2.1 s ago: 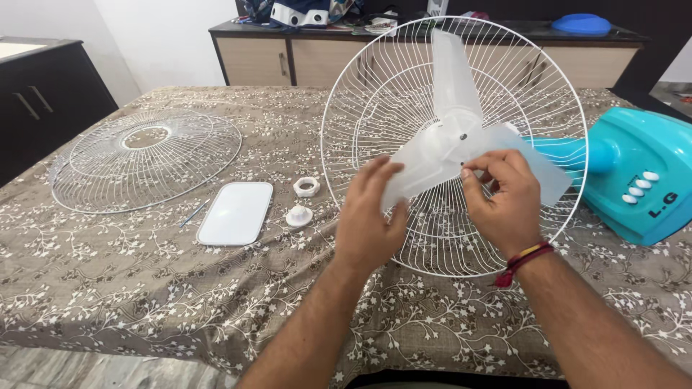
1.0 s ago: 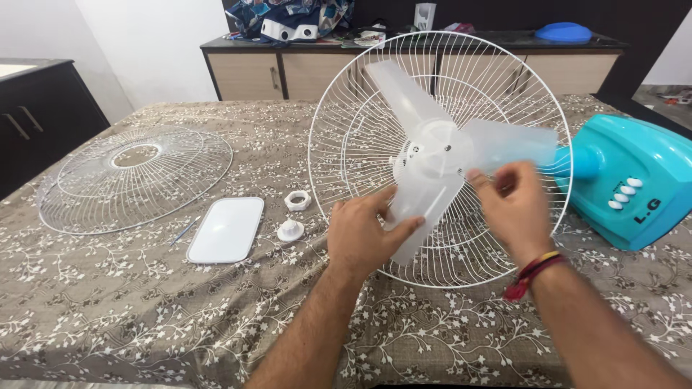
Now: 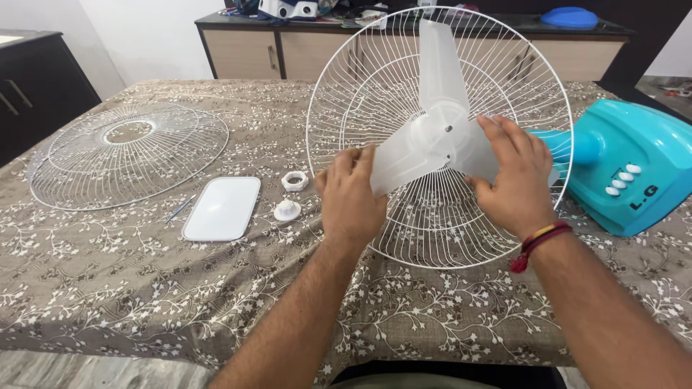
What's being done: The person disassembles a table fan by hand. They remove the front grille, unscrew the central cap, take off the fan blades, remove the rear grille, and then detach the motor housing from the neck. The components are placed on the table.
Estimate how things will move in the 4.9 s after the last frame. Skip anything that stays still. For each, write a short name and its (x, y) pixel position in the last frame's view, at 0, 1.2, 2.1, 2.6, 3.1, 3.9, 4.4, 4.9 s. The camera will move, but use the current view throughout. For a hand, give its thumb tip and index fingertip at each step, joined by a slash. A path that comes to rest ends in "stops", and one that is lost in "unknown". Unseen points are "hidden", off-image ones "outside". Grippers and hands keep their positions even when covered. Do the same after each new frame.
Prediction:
translucent three-blade fan propeller: (444, 131) (440, 137) (442, 137) (442, 138) (443, 138) (448, 137) (452, 132) (414, 131)
left hand: (381, 192)/(365, 140) (413, 182)/(403, 161) (438, 225)/(391, 161) (416, 192)/(408, 170) (387, 170)/(368, 128) (417, 192)/(375, 163) (445, 219)/(391, 177) (406, 174)/(405, 180)
right hand: (469, 182)/(480, 120) (461, 166)/(462, 146) (447, 159)/(448, 172) (461, 162)/(470, 146) (474, 147)/(476, 137) (487, 150)/(494, 170) (449, 176)/(449, 161) (440, 168)/(437, 147)

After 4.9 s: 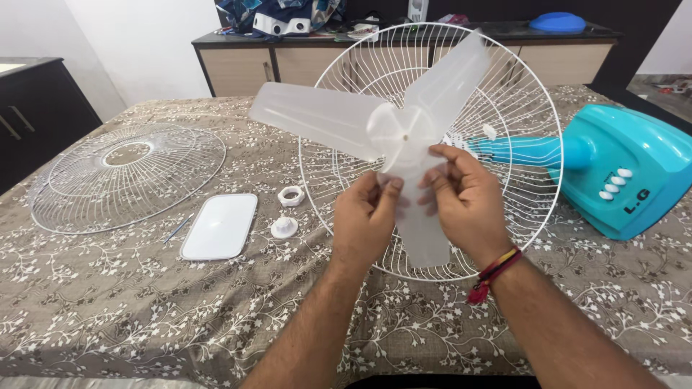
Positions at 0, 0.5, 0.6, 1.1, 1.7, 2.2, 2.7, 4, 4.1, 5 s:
translucent three-blade fan propeller: (403, 137) (293, 149) (306, 155) (312, 151) (277, 144) (266, 178) (282, 172) (304, 165) stops
turquoise table fan with white rear grille: (456, 151) (456, 151) (456, 151) (462, 146) (473, 143) (467, 145) stops
left hand: (397, 180)/(397, 187) (285, 187)/(298, 187) (297, 193)/(312, 196) (311, 184)/(323, 182) (270, 175)/(281, 179) (255, 190)/(256, 187) (288, 191)/(283, 184) (167, 237)/(175, 232) (164, 234)/(171, 225) (255, 209)/(257, 204)
right hand: (431, 173)/(427, 153) (496, 165)/(526, 146) (530, 170)/(556, 151) (540, 189)/(531, 184) (542, 187)/(561, 190) (532, 179)/(583, 161) (459, 213)/(476, 187) (450, 223)/(449, 219) stops

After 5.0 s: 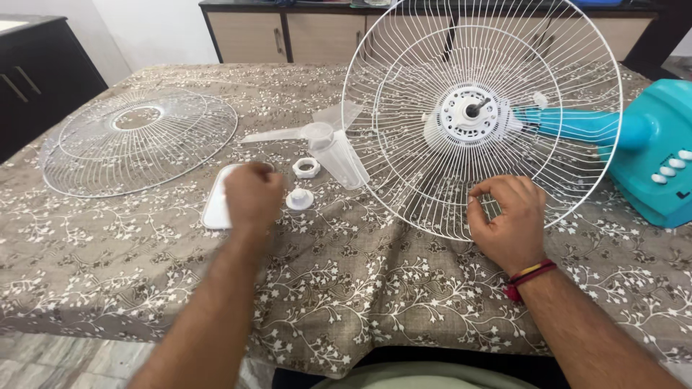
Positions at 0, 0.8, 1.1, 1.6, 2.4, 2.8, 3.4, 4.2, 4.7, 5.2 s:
turquoise table fan with white rear grille: (502, 117) (508, 110) (506, 115) (501, 119) (501, 122) (489, 130) (484, 127) (487, 130) stops
white plastic grille lock nut: (471, 111) (471, 111) (471, 111) (474, 114) (479, 114) (465, 125) (461, 126) stops
left hand: (272, 175)/(274, 170) (387, 169)/(369, 162) (379, 188)/(369, 167) (368, 165)/(329, 127) (380, 187)/(376, 161) (365, 199)/(359, 171) (381, 167)/(364, 117) (437, 168)/(442, 96) (436, 162)/(441, 110) (438, 162)/(441, 114)
right hand: (474, 200)/(473, 197) (464, 207)/(462, 204) (462, 179)/(486, 148) (457, 130)/(471, 108) (459, 127)/(474, 103) (444, 137)/(460, 112) (438, 143)/(456, 115) (447, 147)/(459, 111) (448, 148)/(474, 124) (449, 152)/(468, 124)

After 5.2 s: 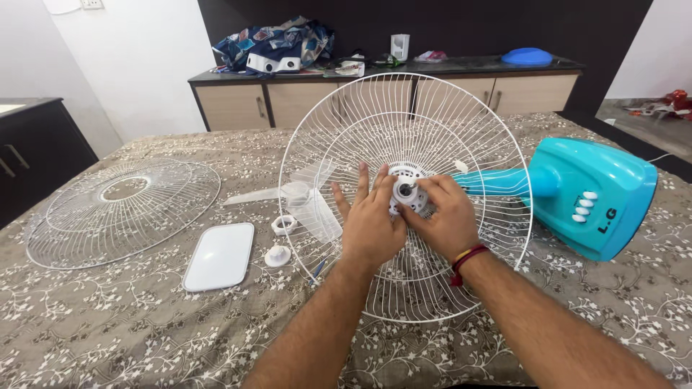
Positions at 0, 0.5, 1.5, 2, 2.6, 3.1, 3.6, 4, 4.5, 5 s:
left hand: (394, 219)/(392, 178) (401, 214)/(391, 186) (335, 199)/(332, 176) (300, 197)/(288, 182) (287, 197)/(280, 184) (318, 186)/(297, 154) (382, 218)/(388, 179) (400, 224)/(376, 182) (397, 216)/(371, 178) (402, 220)/(379, 185)
right hand: (402, 210)/(415, 186) (413, 204)/(412, 179) (429, 185)/(441, 165) (511, 185)/(503, 188) (514, 192)/(506, 194) (445, 188)/(453, 174) (385, 209)/(399, 178) (411, 210)/(407, 184) (411, 206)/(409, 178) (390, 203)/(392, 181)

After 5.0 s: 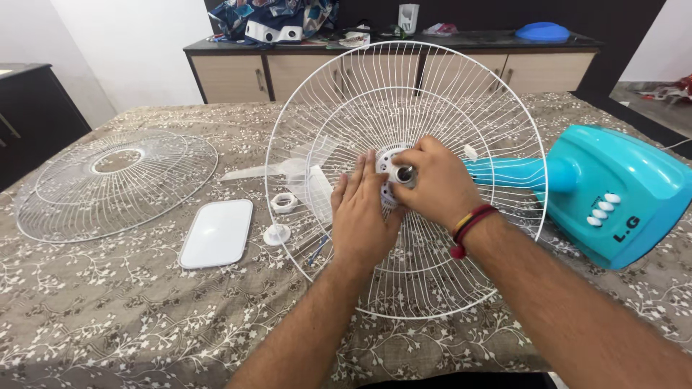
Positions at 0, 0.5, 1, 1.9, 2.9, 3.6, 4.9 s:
left hand: (406, 205)/(382, 167) (402, 209)/(372, 156) (406, 211)/(374, 158) (401, 209)/(388, 172) (397, 206)/(375, 161) (396, 211)/(379, 167) (391, 209)/(385, 161)
right hand: (394, 187)/(397, 162) (410, 193)/(386, 177) (414, 186)/(389, 186) (415, 185)/(393, 164) (402, 197)/(390, 172) (409, 188)/(381, 185) (404, 193)/(410, 154)

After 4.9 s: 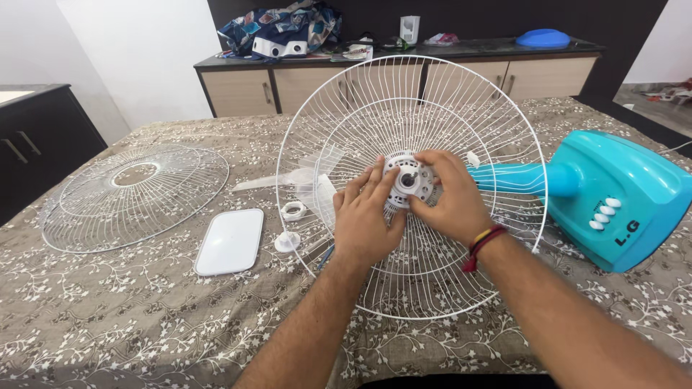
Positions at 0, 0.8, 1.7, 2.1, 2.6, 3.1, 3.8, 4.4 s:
left hand: (400, 214)/(393, 168) (395, 213)/(385, 170) (405, 214)/(393, 173) (402, 211)/(384, 164) (407, 213)/(387, 164) (405, 214)/(385, 170) (406, 213)/(395, 169) (405, 212)/(397, 197)
right hand: (411, 199)/(417, 161) (388, 198)/(415, 170) (404, 199)/(414, 170) (398, 201)/(414, 164) (411, 198)/(400, 171) (424, 193)/(421, 154) (421, 192)/(417, 158) (408, 195)/(410, 166)

